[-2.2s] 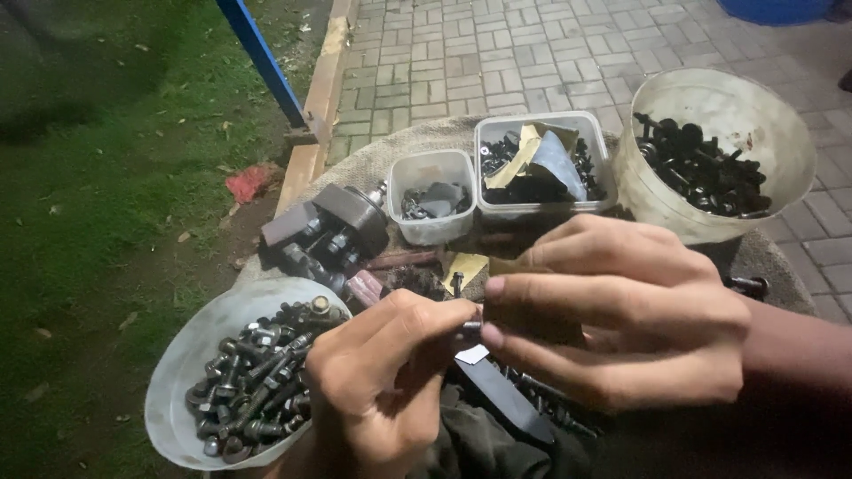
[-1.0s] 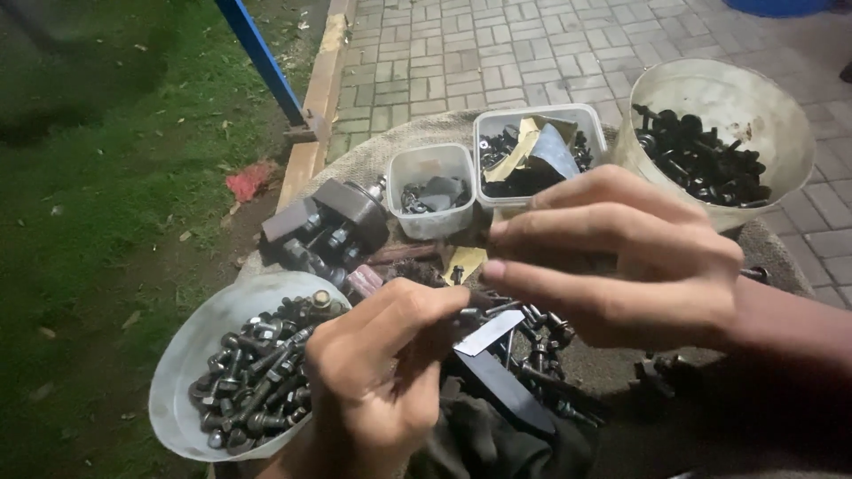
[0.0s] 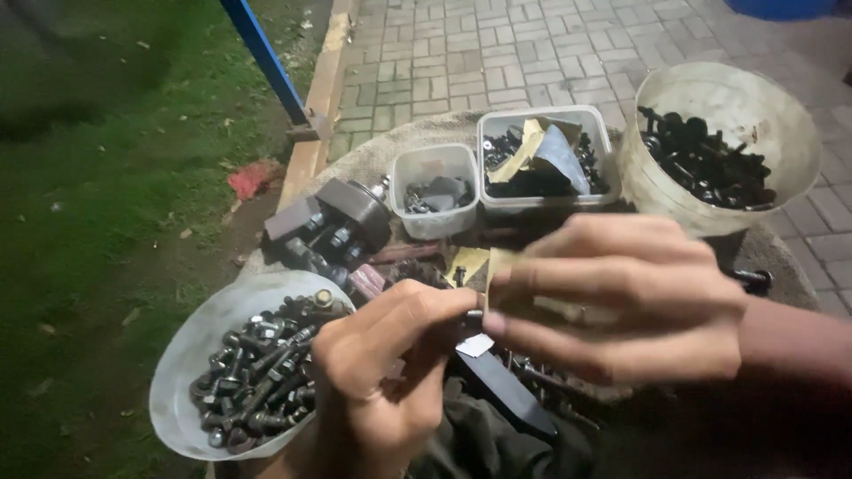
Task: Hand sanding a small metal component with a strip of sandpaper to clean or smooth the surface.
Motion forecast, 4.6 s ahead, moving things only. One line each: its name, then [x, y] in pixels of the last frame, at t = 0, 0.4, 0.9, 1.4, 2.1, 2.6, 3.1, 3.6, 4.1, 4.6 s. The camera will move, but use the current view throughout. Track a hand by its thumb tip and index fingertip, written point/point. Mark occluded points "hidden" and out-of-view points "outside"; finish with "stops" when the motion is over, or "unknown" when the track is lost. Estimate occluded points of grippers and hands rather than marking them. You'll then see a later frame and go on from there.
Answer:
folded tan sandpaper strip: [522, 295] [523, 329] [521, 326] [517, 307] [522, 298] [522, 294] [519, 292] [521, 286] [521, 290] [516, 299]
right hand: [480, 318]/[489, 334] [466, 367]/[482, 383] [472, 363]/[482, 372] [472, 340]/[487, 351] [482, 330]/[481, 338] [488, 319]/[483, 332] [480, 328]/[481, 333] [478, 309]/[478, 323] [476, 317]/[480, 336] [476, 340]/[483, 351]

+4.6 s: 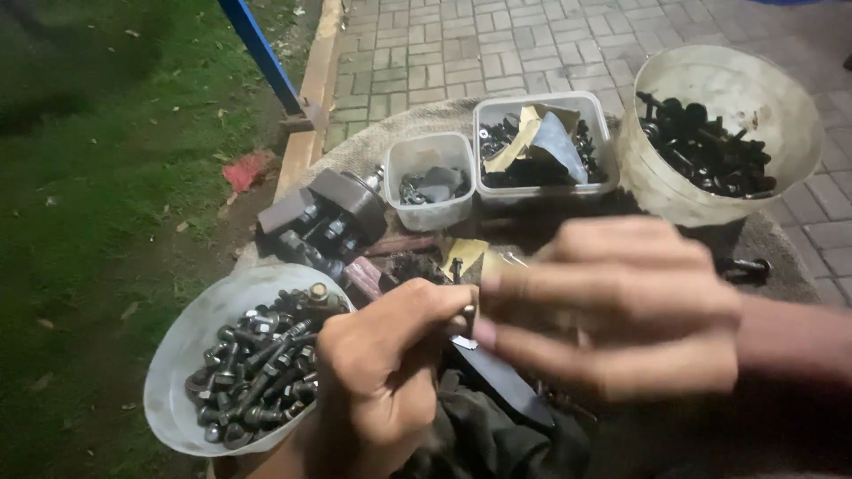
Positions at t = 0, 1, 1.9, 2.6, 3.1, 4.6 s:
folded tan sandpaper strip: [514, 295] [534, 263] hidden hidden hidden hidden
left hand: [435, 316]/[482, 305] [454, 317]/[471, 304] [480, 319]/[470, 333] [496, 338]/[489, 345] [500, 341]/[494, 338] [496, 335]/[477, 328]
right hand: [473, 337]/[479, 348] [482, 281]/[523, 232] [565, 362]/[550, 343] [598, 431]/[644, 392] [582, 407]/[643, 393] [582, 423]/[614, 395]

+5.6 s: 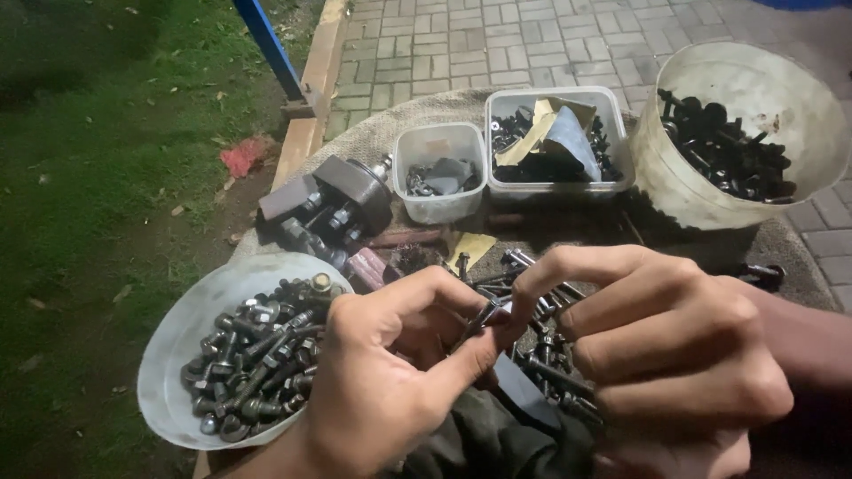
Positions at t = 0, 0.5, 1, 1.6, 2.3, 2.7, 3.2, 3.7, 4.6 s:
small dark metal bolt: [481, 318] [488, 327] [478, 316] [478, 315] [466, 282] hidden hidden hidden [459, 304]
folded tan sandpaper strip: hidden hidden hidden hidden [516, 273] [462, 269] [461, 279] [462, 308] [471, 300]
left hand: [508, 335]/[490, 329] [499, 348]/[498, 334] [508, 332]/[482, 332] [510, 334]/[481, 333] [468, 308]/[485, 291] [444, 318]/[487, 299] [459, 308]/[472, 318] [437, 306]/[474, 299] [425, 310]/[470, 304]
right hand: [597, 434]/[659, 405] [595, 427]/[657, 421] [604, 413]/[648, 406] [609, 427]/[663, 405] [500, 258]/[493, 254] [503, 334]/[468, 279] [495, 322]/[460, 291] [482, 329]/[466, 313] [497, 318]/[474, 300]

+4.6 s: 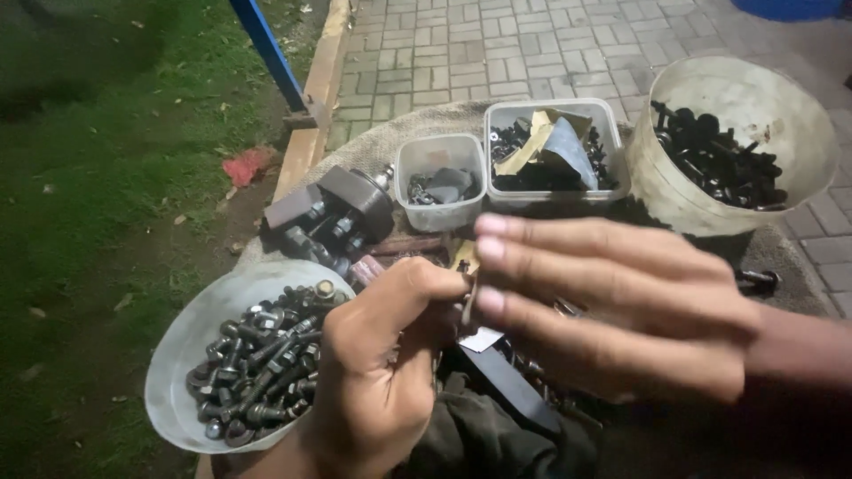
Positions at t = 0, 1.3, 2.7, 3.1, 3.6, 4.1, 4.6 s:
small dark metal bolt: [461, 306] [462, 315] hidden hidden [447, 281] [447, 286] [459, 287]
folded tan sandpaper strip: [471, 301] [474, 304] [470, 303] [482, 312] [497, 215] [500, 271] [481, 279]
left hand: [427, 312]/[470, 306] [417, 332]/[471, 313] [414, 348]/[468, 315] [465, 307]/[484, 324] [457, 293]/[463, 284] [465, 296]/[462, 282] [452, 285]/[459, 280]
right hand: [497, 318]/[475, 301] [488, 325]/[482, 306] [522, 341]/[472, 300] [485, 333]/[481, 326] [518, 250]/[515, 234] [484, 295]/[486, 246] [495, 308]/[486, 286]

